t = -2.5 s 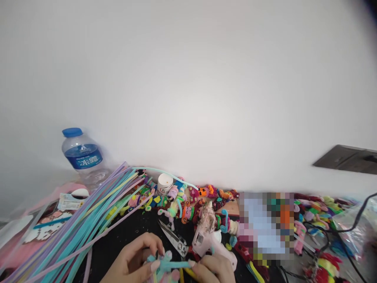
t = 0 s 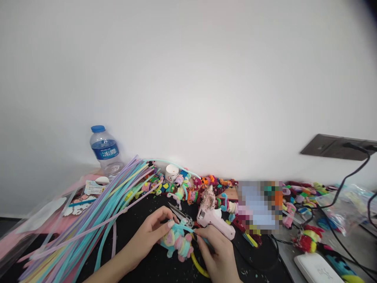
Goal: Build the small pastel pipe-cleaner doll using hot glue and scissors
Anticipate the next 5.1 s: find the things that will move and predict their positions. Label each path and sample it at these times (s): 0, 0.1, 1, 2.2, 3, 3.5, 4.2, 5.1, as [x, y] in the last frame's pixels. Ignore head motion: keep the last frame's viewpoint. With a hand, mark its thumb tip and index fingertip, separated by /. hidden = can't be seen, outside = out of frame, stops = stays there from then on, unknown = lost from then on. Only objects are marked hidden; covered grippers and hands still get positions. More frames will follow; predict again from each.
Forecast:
pastel pipe-cleaner doll: [177, 241] [177, 241] [178, 237] [178, 235] [180, 231] stops
left hand: [175, 221]/[174, 223] [174, 221]/[173, 223] [173, 218]/[169, 222] [172, 217]/[173, 216] [175, 225]/[175, 211] [176, 228]/[172, 214] [175, 229]/[170, 221] [172, 228]/[166, 221]
right hand: [200, 236]/[193, 236] [200, 236]/[193, 236] [197, 238]/[187, 240] [196, 239]/[184, 237] [198, 237]/[187, 234] [197, 238]/[187, 234] [194, 242]/[184, 251] [192, 246]/[187, 253]

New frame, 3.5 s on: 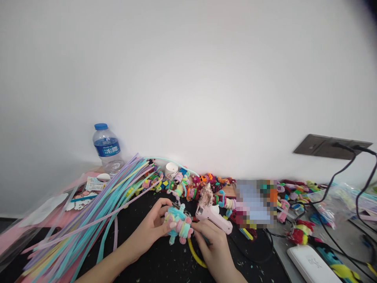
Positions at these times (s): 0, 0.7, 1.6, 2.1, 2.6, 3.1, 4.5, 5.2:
left hand: [176, 220]/[172, 208] [175, 221]/[170, 214] [172, 220]/[167, 214] stops
right hand: [196, 230]/[186, 226] [193, 234]/[183, 242] [191, 238]/[186, 244] [191, 240]/[179, 237] [191, 244]/[177, 236] [189, 245]/[177, 236] [190, 248]/[177, 237] [191, 249]/[177, 237]

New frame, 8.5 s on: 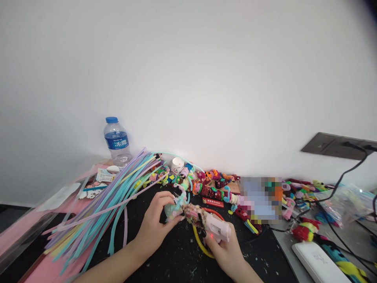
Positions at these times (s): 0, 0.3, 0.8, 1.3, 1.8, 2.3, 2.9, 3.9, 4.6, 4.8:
pastel pipe-cleaner doll: [176, 208] [176, 208] [176, 207] [176, 208] [176, 207] [175, 204] [171, 200] [179, 223] [181, 227] [182, 227]
pale pink hot glue gun: [210, 224] [210, 224] [210, 227] [210, 224] [209, 225] [220, 215] [217, 200] [219, 211] stops
left hand: [179, 213]/[174, 206] [179, 213]/[174, 206] [176, 212]/[175, 206] [179, 213]/[174, 206] [177, 213]/[175, 206] [175, 209]/[170, 198] [167, 190]/[169, 193] [183, 211]/[182, 207] [185, 225]/[188, 223] [185, 225]/[190, 224]
right hand: [203, 233]/[208, 238] [204, 234]/[209, 240] [205, 239]/[208, 242] [203, 232]/[209, 239] [204, 237]/[207, 241] [215, 222]/[212, 211] [223, 210]/[223, 196] [203, 242]/[192, 221] [201, 227]/[198, 234] [202, 228]/[197, 232]

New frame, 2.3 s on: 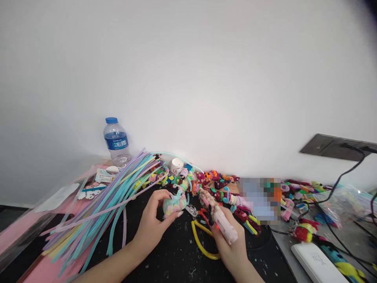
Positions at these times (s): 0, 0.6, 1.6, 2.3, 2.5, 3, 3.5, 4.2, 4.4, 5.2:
pastel pipe-cleaner doll: [174, 204] [170, 201] [178, 224] [180, 228] [181, 228] [183, 230] stops
pale pink hot glue gun: [219, 216] [216, 201] [218, 212] stops
left hand: [175, 209]/[170, 199] [167, 191]/[169, 194] [183, 212]/[181, 208] [184, 226]/[188, 224] [184, 226]/[189, 225] [185, 228]/[191, 229] [186, 229]/[192, 232] stops
right hand: [214, 223]/[211, 212] [222, 211]/[223, 197] [202, 243]/[191, 222] [200, 228]/[198, 235] [201, 229]/[196, 233] [201, 230]/[195, 233] [200, 231]/[194, 235] [199, 232]/[193, 235] stops

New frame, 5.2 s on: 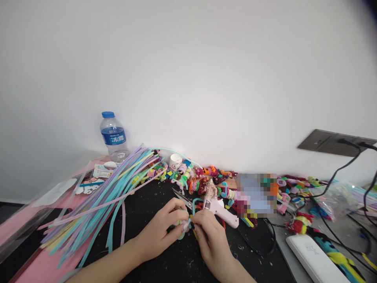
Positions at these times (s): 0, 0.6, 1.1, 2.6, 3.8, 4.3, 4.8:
pastel pipe-cleaner doll: [183, 225] [183, 225] [184, 225] [179, 209] [181, 203] [184, 204] [189, 212]
left hand: [183, 223]/[189, 227] [184, 223]/[190, 227] [183, 223]/[190, 227] [173, 195]/[175, 195] [176, 199]/[175, 186] [180, 203]/[183, 193] [185, 217]/[184, 200]
right hand: [197, 226]/[190, 230] [197, 226]/[189, 229] [196, 226]/[189, 229] [202, 218]/[198, 206] [198, 220]/[192, 207] [202, 218]/[195, 206] [205, 215]/[198, 206]

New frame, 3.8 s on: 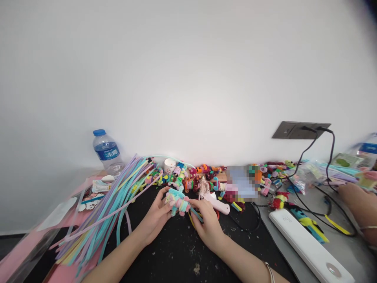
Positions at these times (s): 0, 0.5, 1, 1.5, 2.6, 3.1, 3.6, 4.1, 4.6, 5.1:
pastel pipe-cleaner doll: [178, 201] [180, 201] [185, 207] [185, 212] [189, 231] [176, 196] [175, 194] [184, 207] [188, 214] [188, 216]
pale pink hot glue gun: [210, 198] [210, 198] [210, 198] [210, 198] [210, 198] [208, 197] [208, 197] [219, 196] [215, 204] [215, 204]
left hand: [173, 199]/[171, 188] [176, 201]/[178, 193] [182, 212]/[180, 198] [181, 214]/[183, 202] [185, 227]/[185, 219] [172, 198]/[170, 191] [171, 199]/[168, 191] [177, 214]/[179, 201] [180, 219]/[183, 207] [181, 221]/[184, 209]
right hand: [194, 213]/[187, 203] [196, 211]/[190, 201] [199, 207]/[192, 201] [199, 206]/[191, 203] [204, 201]/[203, 205] [214, 199]/[211, 189] [212, 205]/[210, 191] [212, 201]/[209, 208] [212, 204]/[207, 213] [211, 205]/[210, 215]

